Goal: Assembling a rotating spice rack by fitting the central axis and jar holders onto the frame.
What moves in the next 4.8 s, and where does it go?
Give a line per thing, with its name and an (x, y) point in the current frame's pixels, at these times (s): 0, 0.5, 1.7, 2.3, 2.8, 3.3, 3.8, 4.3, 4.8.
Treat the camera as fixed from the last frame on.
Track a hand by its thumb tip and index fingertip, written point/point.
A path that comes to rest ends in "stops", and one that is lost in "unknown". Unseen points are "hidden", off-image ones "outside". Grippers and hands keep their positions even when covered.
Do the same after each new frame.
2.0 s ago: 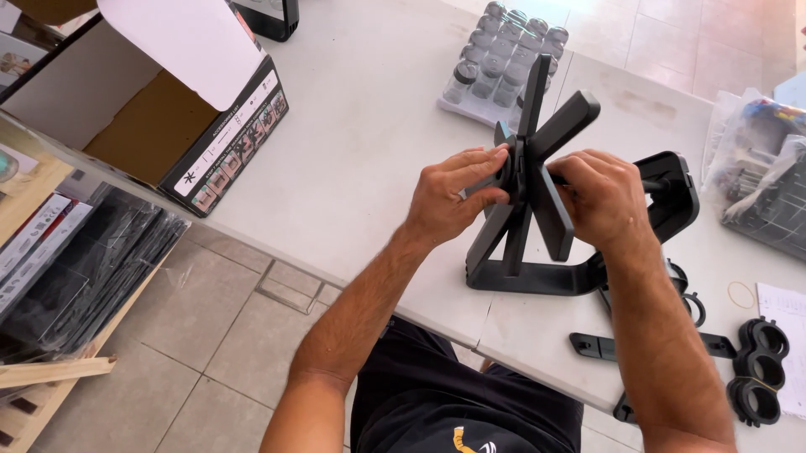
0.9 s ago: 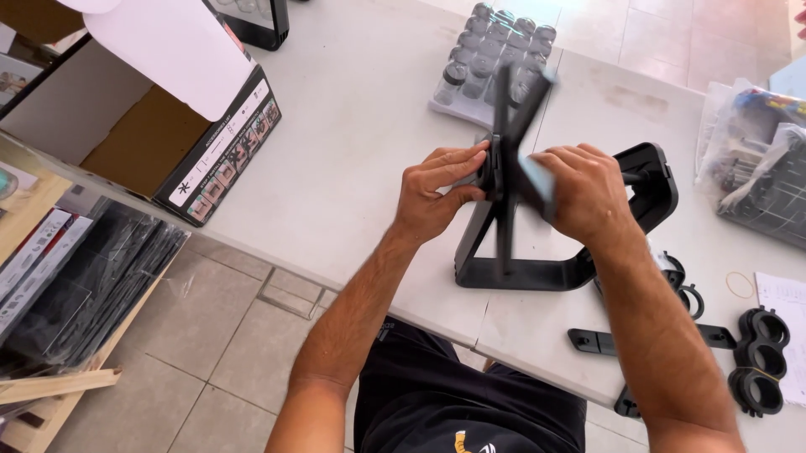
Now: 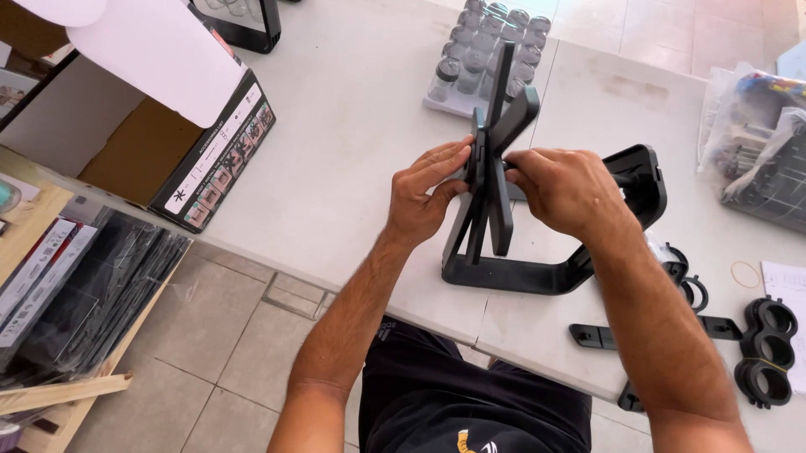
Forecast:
black spice rack frame: (535, 276) (535, 278) (482, 256) (500, 229) (491, 220) (550, 218) (570, 204) (559, 200) (563, 196)
black six-armed star wheel: (491, 161) (490, 160) (519, 126) (523, 115) (524, 120) (602, 128) (624, 123) (617, 120) (610, 109)
black six-armed star wheel: (623, 336) (623, 336) (623, 336) (623, 336) (624, 347) (636, 363) (730, 393) (738, 279) (727, 292)
black axle rod: (617, 177) (612, 184) (527, 204) (486, 191) (466, 176) (526, 172) (565, 167) (555, 163) (557, 159)
left hand: (473, 182)/(471, 147) (471, 178)/(471, 147) (439, 196)/(434, 181) (445, 275)/(428, 231) (387, 217)/(399, 223) (460, 211)/(463, 179) (518, 229)/(511, 204) (511, 226)/(496, 192) (517, 226)/(510, 193)
right hand: (509, 171)/(514, 168) (498, 166)/(502, 166) (596, 281)/(591, 262) (501, 312)/(512, 269) (647, 348)/(664, 353) (683, 401)/(697, 381) outside/(757, 427) (694, 334)/(760, 302) (678, 279)/(689, 293)

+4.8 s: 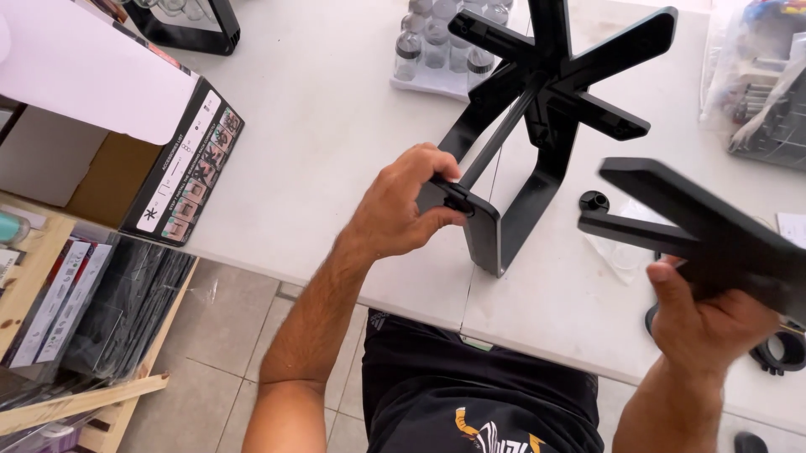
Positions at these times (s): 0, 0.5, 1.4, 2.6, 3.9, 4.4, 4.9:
black spice rack frame: (510, 176) (516, 169) (516, 164) (480, 209) (464, 216) (454, 281) (503, 296)
black six-armed star wheel: (548, 73) (538, 71) (531, 69) (441, 104) (446, 112) (449, 127) (448, 179)
black six-armed star wheel: (737, 252) (652, 245) (595, 212) (578, 192) (592, 176) (613, 150) (610, 163)
black axle rod: (499, 136) (499, 139) (503, 136) (487, 157) (499, 166) (498, 170) (516, 196)
left hand: (467, 213)/(452, 180) (470, 223)/(445, 204) (489, 235)/(463, 215) (565, 239)/(551, 200) (583, 246)/(568, 210) (566, 252)/(569, 208) (572, 207)/(580, 216)
right hand: (655, 251)/(671, 264) (589, 254)/(605, 264) (549, 229)/(557, 240) (541, 231)/(602, 201) (594, 139)/(634, 84) (611, 145)/(680, 55) (618, 170)/(686, 59)

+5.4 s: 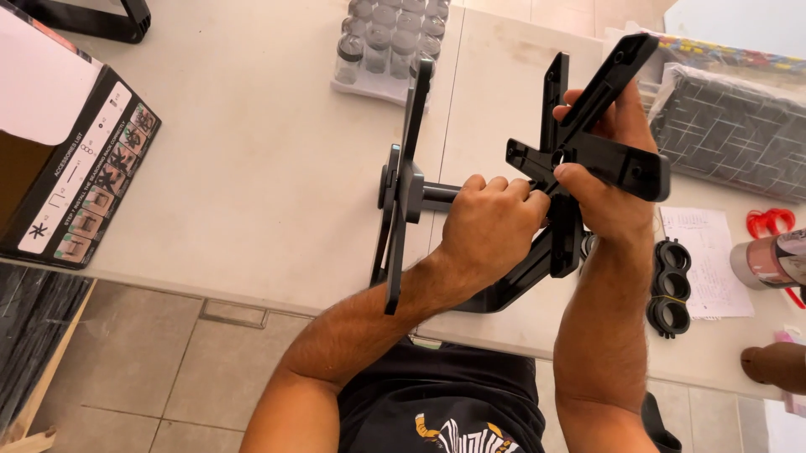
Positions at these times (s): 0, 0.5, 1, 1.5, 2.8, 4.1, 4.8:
black spice rack frame: (491, 289) (498, 298) (508, 299) (510, 292) (510, 292) (497, 303) (475, 289)
black six-armed star wheel: (405, 189) (389, 192) (386, 194) (374, 206) (377, 194) stops
black six-armed star wheel: (563, 161) (576, 165) (576, 166) (582, 177) (554, 183) stops
black axle rod: (472, 198) (469, 200) (468, 203) (467, 201) (456, 189) stops
round black end cap: (383, 186) (373, 192) (370, 196) hidden (358, 195) stops
left hand: (526, 205)/(530, 213) (541, 210)/(525, 210) (541, 212)/(518, 217) (542, 208)/(514, 207) (516, 189)/(517, 192) (517, 189)/(526, 177) (517, 190)/(524, 180)
right hand: (566, 166)/(601, 66) (578, 170)/(615, 74) (573, 172)/(609, 77) (583, 185)/(605, 108) (556, 222)/(567, 125) (575, 170)/(539, 164) (535, 232)/(557, 149)

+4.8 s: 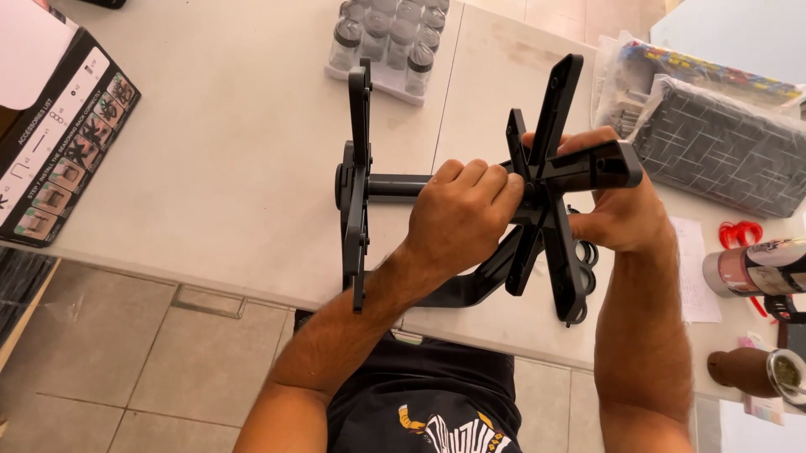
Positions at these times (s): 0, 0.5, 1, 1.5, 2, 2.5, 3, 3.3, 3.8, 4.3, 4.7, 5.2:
black spice rack frame: (463, 289) (437, 299) (404, 237) (400, 218) (435, 278) (459, 265) (465, 271) (466, 272) (465, 271) (455, 262) (467, 258) (471, 256)
black six-armed star wheel: (359, 185) (363, 159) (344, 126) (406, 115) (523, 150) (558, 165) (564, 170) (565, 173) (562, 170) (562, 162) stops
black six-armed star wheel: (539, 186) (545, 205) (510, 217) (400, 265) (380, 203) (407, 179) (412, 171) (410, 173) (410, 174) (414, 169) (418, 169) (425, 179)
black axle rod: (441, 186) (448, 186) (431, 176) (405, 196) (436, 178) (469, 159) (474, 165) (484, 170) (484, 171) (486, 161) (487, 162) (493, 161)
left hand: (507, 191)/(514, 181) (510, 192)/(519, 188) (478, 342)/(450, 269) (326, 302)/(339, 292) (325, 168)/(347, 178) (396, 217)/(369, 151) (395, 205)/(379, 183) (405, 213)/(381, 183) (384, 213)/(381, 129) (402, 223)/(382, 137) (407, 220)/(384, 143) (420, 229)/(392, 158)
right hand: (522, 234)/(549, 152) (535, 250)/(524, 175) (500, 241)/(497, 188) (451, 323)/(450, 268) (412, 200)/(412, 164) (440, 165)/(415, 151) (430, 170)/(424, 172) (426, 177)/(424, 171) (428, 176)/(441, 155) (436, 167)/(447, 156) (424, 185)/(439, 156) (441, 163)/(450, 174)

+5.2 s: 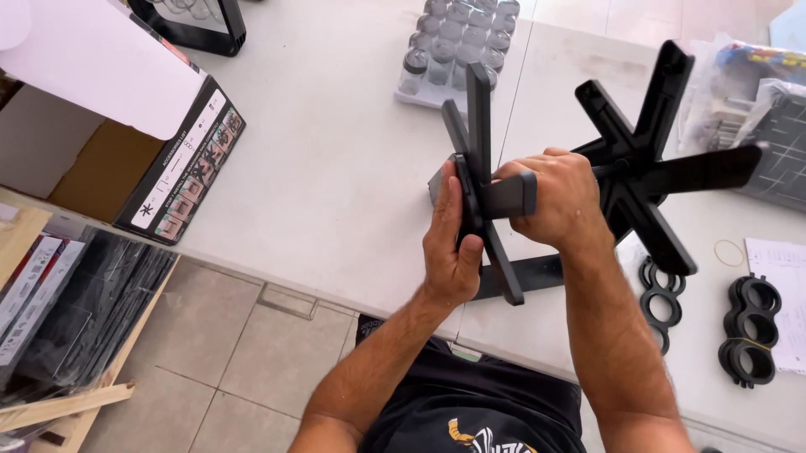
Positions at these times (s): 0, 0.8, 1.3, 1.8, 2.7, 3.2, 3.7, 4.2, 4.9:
black spice rack frame: (529, 273) (539, 241) (549, 241) (540, 238) (540, 238) (540, 238) (540, 238) (540, 238) (503, 275)
black six-armed star wheel: (640, 174) (622, 170) (622, 170) (622, 170) (622, 170) (622, 170) (622, 170) (622, 170) (642, 177)
round black end cap: (590, 223) (590, 223) hidden hidden (438, 340) (492, 297) (472, 306) (451, 317) (447, 174)
left hand: (475, 243)/(450, 176) (444, 296)/(430, 272) (522, 315)/(508, 260) (520, 333)/(516, 306) (441, 353)/(445, 313) (495, 308)/(493, 290) (479, 356)/(477, 355) (434, 315)/(461, 304) (421, 212)/(423, 165)
right hand: (500, 180)/(508, 191) (609, 310)/(612, 316) (680, 299)/(679, 295) (620, 227)/(627, 222) (480, 344)/(487, 332) (523, 303)/(532, 309) (522, 343)/(534, 355) (529, 299)/(538, 306) (495, 190)/(501, 179)

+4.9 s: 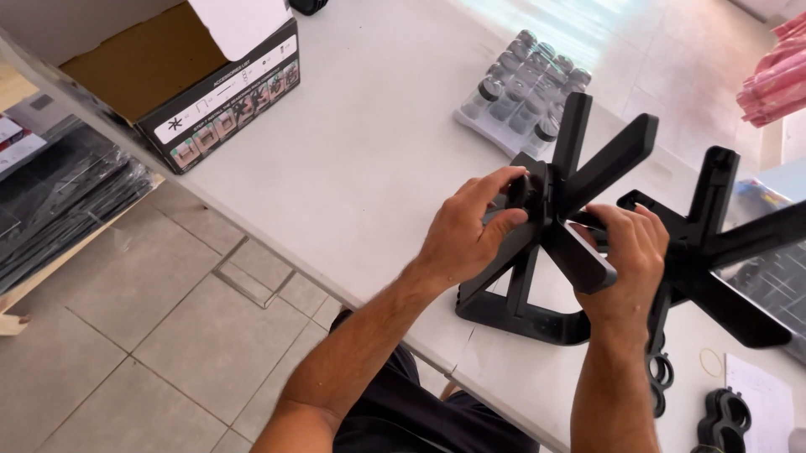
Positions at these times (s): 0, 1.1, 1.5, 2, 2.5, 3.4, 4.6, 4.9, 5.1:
black spice rack frame: (554, 308) (563, 317) stops
black six-armed star wheel: (693, 258) (672, 254) (679, 249) (667, 259) (674, 254) (672, 260) (677, 262) (677, 264) (690, 262)
black axle rod: (617, 229) (616, 229) (622, 225) (623, 234) (626, 229) (619, 231) (624, 229) (623, 230) (634, 229)
round black end cap: (518, 193) (547, 199) (548, 193) (551, 199) (560, 197) (562, 203) (568, 203) stops
left hand: (522, 212)/(523, 170) (549, 232)/(551, 177) (546, 225)/(550, 171) (552, 228)/(554, 174) (558, 227)/(561, 175) (563, 226)/(567, 177) (567, 223)/(573, 179) stops
right hand: (580, 219)/(592, 211) (593, 219)/(597, 211) (598, 211)/(605, 213) (614, 203)/(617, 217) (612, 198)/(618, 221) (621, 186)/(613, 217) (621, 178)/(609, 214) (619, 187)/(610, 215) (605, 217)/(607, 216)

